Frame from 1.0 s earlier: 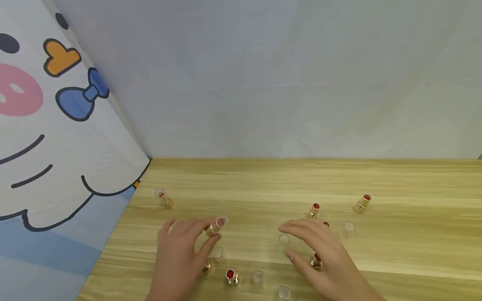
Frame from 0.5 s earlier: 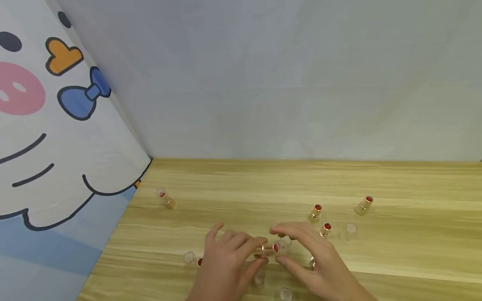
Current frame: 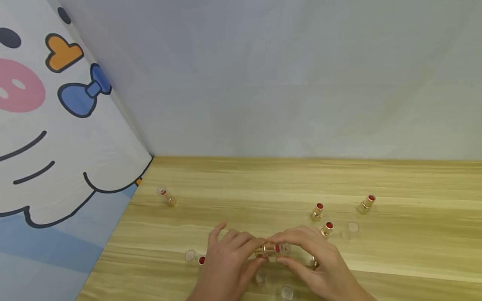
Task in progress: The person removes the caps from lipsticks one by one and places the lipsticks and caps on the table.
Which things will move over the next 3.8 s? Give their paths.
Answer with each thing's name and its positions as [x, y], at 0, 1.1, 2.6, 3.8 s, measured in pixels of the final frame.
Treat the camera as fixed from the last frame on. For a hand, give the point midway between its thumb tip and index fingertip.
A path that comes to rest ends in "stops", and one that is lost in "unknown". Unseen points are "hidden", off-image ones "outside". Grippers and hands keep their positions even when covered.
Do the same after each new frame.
red lipstick in gold tube: [268, 249] [262, 246] [252, 236] [196, 226]
clear plastic lipstick cap: [280, 249] [333, 241] [346, 258] [346, 256]
left hand: [263, 247] [258, 242] [249, 234] [202, 224]
right hand: [270, 246] [324, 237] [331, 253] [338, 245]

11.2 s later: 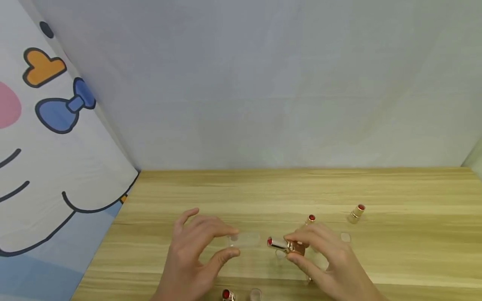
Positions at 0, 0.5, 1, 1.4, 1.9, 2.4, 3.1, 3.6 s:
red lipstick in gold tube: [285, 246] [294, 242] [293, 243] [292, 242] [318, 230] [377, 227] [373, 250] [375, 253]
clear plastic lipstick cap: [245, 240] [243, 239] [239, 246] stops
right hand: [280, 242] [285, 234] [285, 234] [285, 236] [309, 226] [360, 225] [363, 246] [361, 249]

